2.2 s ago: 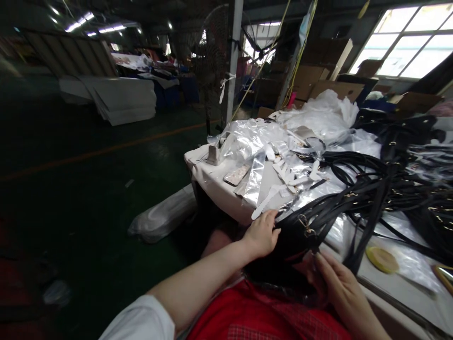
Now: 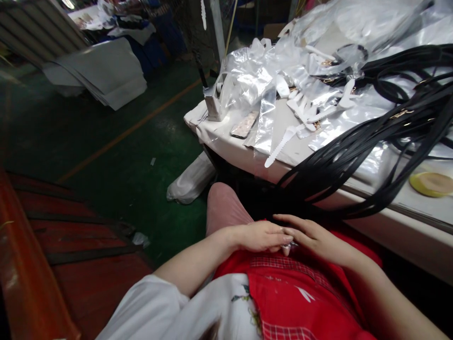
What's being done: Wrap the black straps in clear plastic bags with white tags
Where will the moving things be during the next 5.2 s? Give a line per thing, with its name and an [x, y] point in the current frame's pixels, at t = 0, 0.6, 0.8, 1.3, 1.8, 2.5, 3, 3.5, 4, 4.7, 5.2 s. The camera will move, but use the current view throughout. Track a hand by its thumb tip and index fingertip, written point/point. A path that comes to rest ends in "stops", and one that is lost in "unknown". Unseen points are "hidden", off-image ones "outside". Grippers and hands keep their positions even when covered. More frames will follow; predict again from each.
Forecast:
black strap in clear plastic sleeve: [291, 246] [215, 223] [236, 221] [232, 197] [264, 184] [262, 187] [257, 189] [270, 205] [245, 168] [267, 182] [261, 204]
left hand: [295, 237]/[287, 253] [184, 176]/[189, 170] [218, 208]/[223, 196] [219, 179]/[236, 189] [263, 197]/[260, 203] [261, 189]/[258, 184] unknown
right hand: [288, 230]/[275, 217] [227, 277]/[219, 282] [240, 246]/[229, 269] [236, 224]/[224, 218] [281, 166]/[278, 181] [302, 189]/[296, 209] [248, 239]/[246, 245] [285, 199]/[275, 187] [259, 209]/[251, 207] [288, 186]/[287, 201] [287, 206]/[292, 220]

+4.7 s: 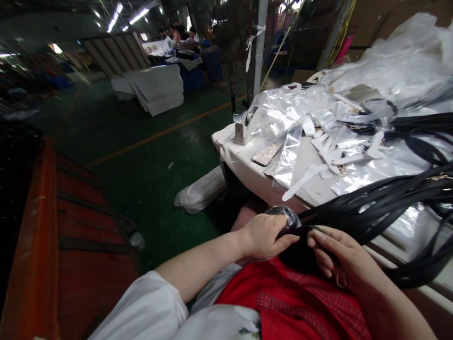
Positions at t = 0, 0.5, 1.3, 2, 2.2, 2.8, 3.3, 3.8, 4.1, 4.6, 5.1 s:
black strap in clear plastic sleeve: [287, 220] [276, 241] [281, 242] [275, 229] [265, 227] [262, 248] [262, 243] [270, 228] [276, 238] [266, 250] [286, 246]
left hand: [297, 233]/[287, 234] [273, 212]/[277, 232] [292, 258]/[285, 255] [250, 244]/[239, 244] [248, 242]/[241, 251] [250, 247]/[254, 256] [251, 240]/[245, 264] [269, 212]/[277, 203] [275, 240]/[272, 252] [265, 220]/[268, 215] [283, 249]/[294, 260]
right hand: [311, 232]/[307, 246] [306, 253]/[308, 270] [291, 252]/[282, 222] [305, 232]/[301, 233] [297, 237]/[290, 229] [271, 246]/[269, 261] [279, 248]/[274, 244] [263, 235]/[265, 245] [277, 236]/[280, 243] [275, 251]/[283, 266] [289, 233]/[295, 245]

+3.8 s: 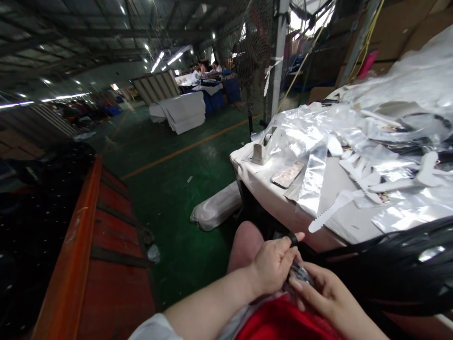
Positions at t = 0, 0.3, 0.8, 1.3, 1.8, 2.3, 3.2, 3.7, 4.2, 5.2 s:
black strap in clear plastic sleeve: [297, 269] [306, 284] [294, 299] [321, 300] [288, 267] [284, 245] [275, 241] [303, 287] [277, 278] [298, 250]
white serrated tag: [331, 211] [331, 211] [331, 211] [331, 211] [331, 211] [331, 211] [331, 211] [331, 211] [348, 206] [347, 206]
left hand: [296, 249]/[304, 238] [305, 288]/[302, 303] [290, 257]/[293, 249] [319, 307]/[335, 323] [283, 235]/[288, 226] [273, 228]/[297, 241] [258, 215]/[283, 224] [300, 282]/[283, 309] [272, 255]/[289, 301] [305, 262]/[297, 249]
right hand: [289, 280]/[292, 292] [308, 283]/[312, 292] [307, 305]/[319, 328] [324, 282]/[332, 299] [287, 321]/[284, 339] [281, 291]/[269, 284] [276, 302]/[274, 315] [317, 250]/[313, 238] [352, 212]/[349, 190] [306, 286]/[301, 307]

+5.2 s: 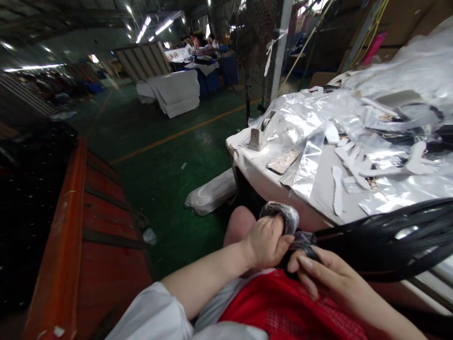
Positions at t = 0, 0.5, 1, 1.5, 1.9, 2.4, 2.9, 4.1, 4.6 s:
black strap in clear plastic sleeve: [290, 230] [290, 266] [295, 251] [305, 268] [339, 293] [321, 280] [307, 278] [309, 282] [308, 283]
white serrated tag: [338, 191] [338, 191] [338, 191] [338, 191] [338, 191] [338, 191] [336, 176] [313, 254] [312, 255]
left hand: [296, 239]/[288, 229] [287, 235]/[302, 276] [288, 223]/[299, 250] [295, 232]/[308, 263] [356, 258]/[348, 267] [338, 249]/[332, 267] [324, 248]/[322, 265] [319, 260]/[330, 266] [317, 261]/[329, 266]
right hand: [296, 260]/[289, 277] [306, 255]/[302, 272] [301, 258]/[290, 253] [316, 272]/[302, 269] [352, 285]/[336, 291] [330, 275]/[314, 271] [338, 186]/[339, 188] [330, 268]/[332, 276] [328, 270]/[331, 278]

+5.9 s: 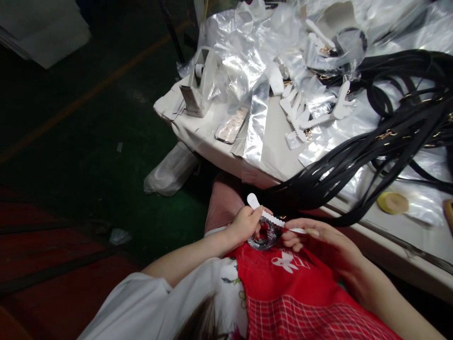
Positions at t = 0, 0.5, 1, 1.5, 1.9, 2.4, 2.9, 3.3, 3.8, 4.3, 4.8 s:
black strap in clear plastic sleeve: [264, 234] [264, 234] [267, 240] [268, 243] [261, 235] [261, 232] [261, 233] [261, 232] [263, 240] [259, 210] [262, 212]
white serrated tag: [273, 219] [273, 220] [287, 229] [277, 230] [257, 206] [288, 207] [293, 223] [279, 234] [264, 219] [252, 186] [254, 185]
white serrated tag: [273, 219] [273, 220] [282, 225] [266, 206] [304, 126] stops
left hand: [263, 207]/[270, 215] [264, 207]/[270, 215] [270, 213]/[277, 221] [283, 224]/[280, 223] [271, 206]/[270, 214] [264, 205]/[268, 213] [259, 207]/[265, 210] [260, 207]/[265, 211] [269, 213]/[270, 223] [255, 185]/[257, 190] [259, 188]/[259, 192]
right hand: [306, 230]/[288, 227] [303, 230]/[289, 230] [296, 213]/[289, 217] [286, 190]/[282, 193] [303, 169]/[302, 149] [298, 208]/[292, 207] [312, 220]/[309, 218] [293, 240]/[290, 238] [267, 212]/[266, 217] [264, 216]/[255, 210] [263, 217]/[258, 214]

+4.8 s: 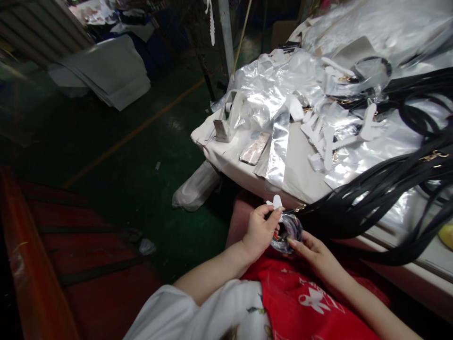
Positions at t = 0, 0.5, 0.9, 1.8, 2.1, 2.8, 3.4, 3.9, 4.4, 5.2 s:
black strap in clear plastic sleeve: [287, 234] [288, 247] [288, 249] [303, 263] [293, 260] [291, 261] [298, 251] hidden hidden hidden
white serrated tag: [277, 205] [281, 213] [281, 215] [312, 236] [309, 232] [307, 232] [316, 231] hidden hidden hidden
left hand: [283, 208]/[283, 212] [285, 218]/[288, 222] [284, 220]/[286, 224] [310, 244]/[310, 247] [310, 236]/[308, 244] [309, 231]/[302, 247] [296, 211]/[293, 222] unknown
right hand: [288, 239]/[283, 236] [290, 241]/[287, 238] [293, 243]/[288, 238] [300, 236]/[303, 236] [313, 227]/[312, 238] [314, 226]/[307, 232] [336, 227]/[329, 239] unknown

